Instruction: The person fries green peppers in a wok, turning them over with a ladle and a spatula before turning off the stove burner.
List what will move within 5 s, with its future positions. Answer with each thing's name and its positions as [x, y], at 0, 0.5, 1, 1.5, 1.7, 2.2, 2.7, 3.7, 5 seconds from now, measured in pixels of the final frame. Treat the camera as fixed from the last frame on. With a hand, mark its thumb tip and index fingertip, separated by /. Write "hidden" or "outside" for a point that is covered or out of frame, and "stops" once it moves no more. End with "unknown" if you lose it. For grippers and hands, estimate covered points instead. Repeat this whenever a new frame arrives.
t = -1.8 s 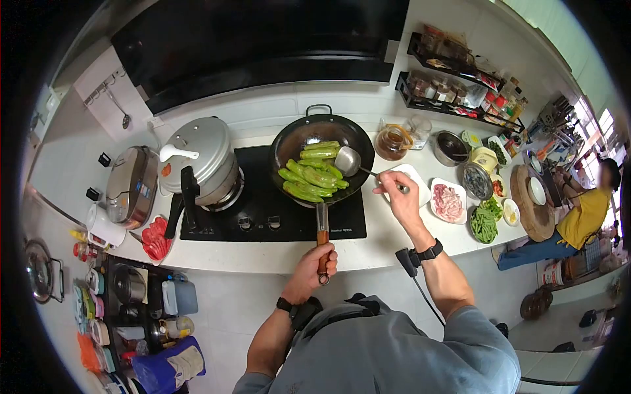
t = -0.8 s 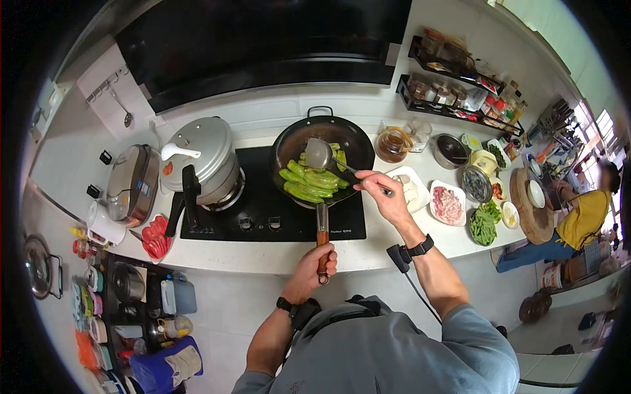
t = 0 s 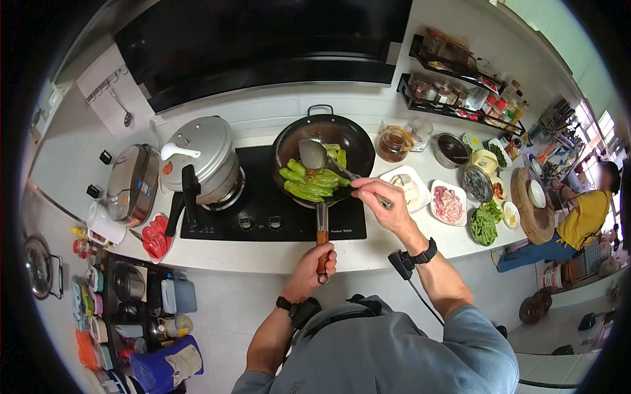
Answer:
metal spatula: [313, 154] [342, 154] [341, 156] [323, 151] [312, 152] [331, 148] [322, 153] [313, 157] [328, 120]
right hand: [362, 194]/[360, 193] [365, 195]/[368, 192] [366, 197]/[368, 196] [366, 194]/[365, 193] [358, 191]/[356, 190] [368, 175]/[370, 176] [376, 163]/[366, 167] [379, 160]/[369, 167] [374, 135]/[367, 139]

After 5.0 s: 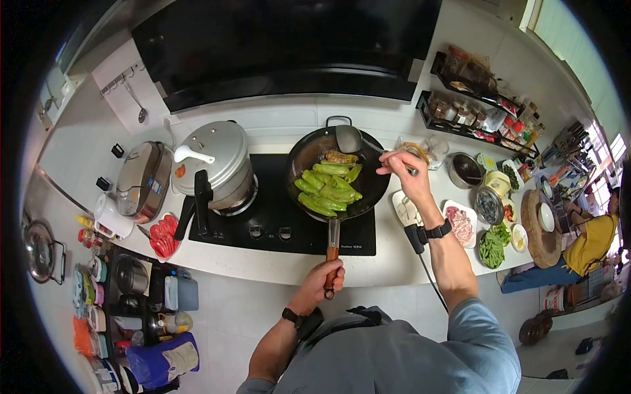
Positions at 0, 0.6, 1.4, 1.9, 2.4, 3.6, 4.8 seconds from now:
metal spatula: [348, 139] [348, 145] [332, 149] [353, 148] [349, 164] [349, 170] [321, 184]
green peppers: [328, 185] [329, 185] [328, 186] [328, 187] [329, 188] [323, 194] [310, 194]
right hand: [393, 158]/[386, 161] [385, 167]/[379, 170] [371, 172]/[365, 175] [393, 169]/[386, 172] [394, 185]/[387, 191] [399, 208]/[391, 213] [343, 259]/[348, 258]

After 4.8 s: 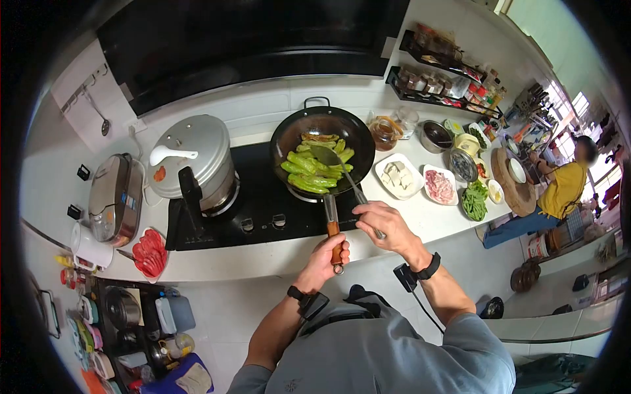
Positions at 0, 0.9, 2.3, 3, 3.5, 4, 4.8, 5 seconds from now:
metal spatula: [325, 156] [354, 150] [335, 151] [328, 149] [330, 145] [340, 159] [324, 153] [323, 157]
green peppers: [315, 166] [331, 158] [316, 156] [311, 153] [315, 149] [314, 151] [313, 155] [311, 156]
black wok with wooden handle: [322, 152] [335, 148] [324, 146] stops
right hand: [359, 225]/[365, 223] [394, 181]/[389, 187] [382, 173]/[375, 179] [374, 154]/[366, 160] [363, 133]/[358, 142] [396, 130]/[386, 139] [386, 134]/[375, 142] [383, 141]/[374, 148]

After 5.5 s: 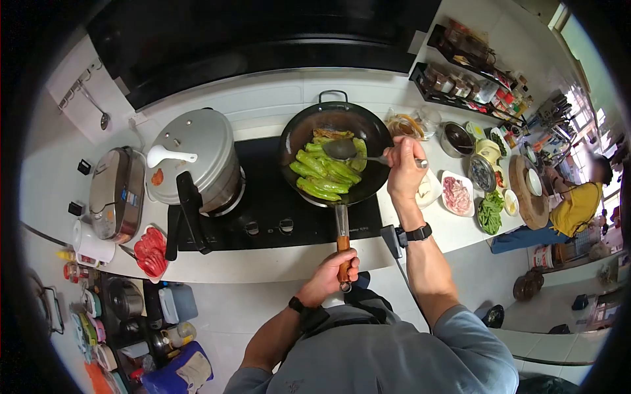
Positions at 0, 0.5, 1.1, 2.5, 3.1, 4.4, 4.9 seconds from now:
metal spatula: [340, 149] [335, 149] [331, 150] [319, 165] [318, 159] [317, 163] [312, 166]
right hand: [408, 138]/[395, 140] [392, 146]/[382, 152] [389, 130]/[379, 138] [389, 144]/[378, 153] [384, 147]/[373, 154] [359, 132]/[352, 143] [367, 151]/[358, 161]

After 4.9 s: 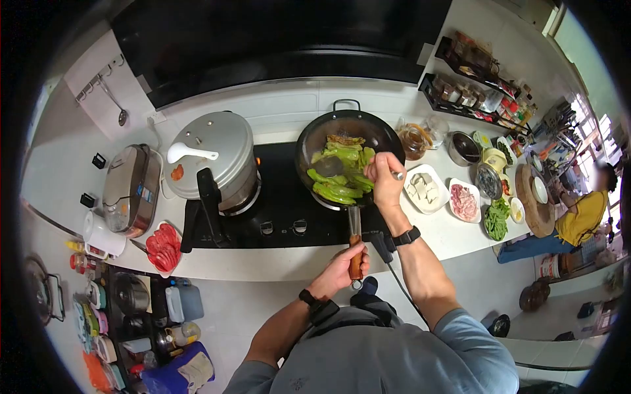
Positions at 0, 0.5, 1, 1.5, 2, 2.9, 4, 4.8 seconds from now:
metal spatula: [329, 166] [347, 159] [349, 154] [339, 161] [341, 160] [376, 161] [348, 170] [332, 171]
right hand: [380, 153]/[372, 163] [405, 144]/[393, 148] [395, 138]/[386, 144] [402, 132]/[392, 135] [394, 140]/[384, 145] [425, 143]/[417, 148] [425, 146]/[414, 149] [409, 146]/[398, 150]

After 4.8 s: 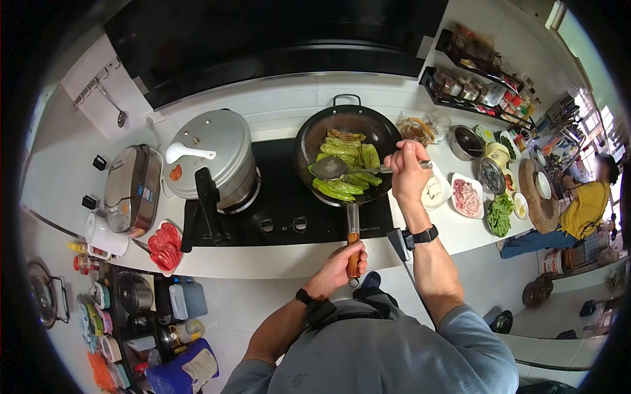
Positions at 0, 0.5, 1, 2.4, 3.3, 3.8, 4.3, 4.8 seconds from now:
metal spatula: [329, 168] [326, 165] [345, 184] [335, 182] [338, 203] [344, 172] [336, 145] [345, 160]
right hand: [409, 142]/[397, 147] [394, 164]/[383, 172] [432, 166]/[421, 172] [393, 185]/[388, 186] [417, 132]/[403, 161] [370, 174]/[371, 179] [374, 197]/[374, 186] [383, 207]/[382, 197]

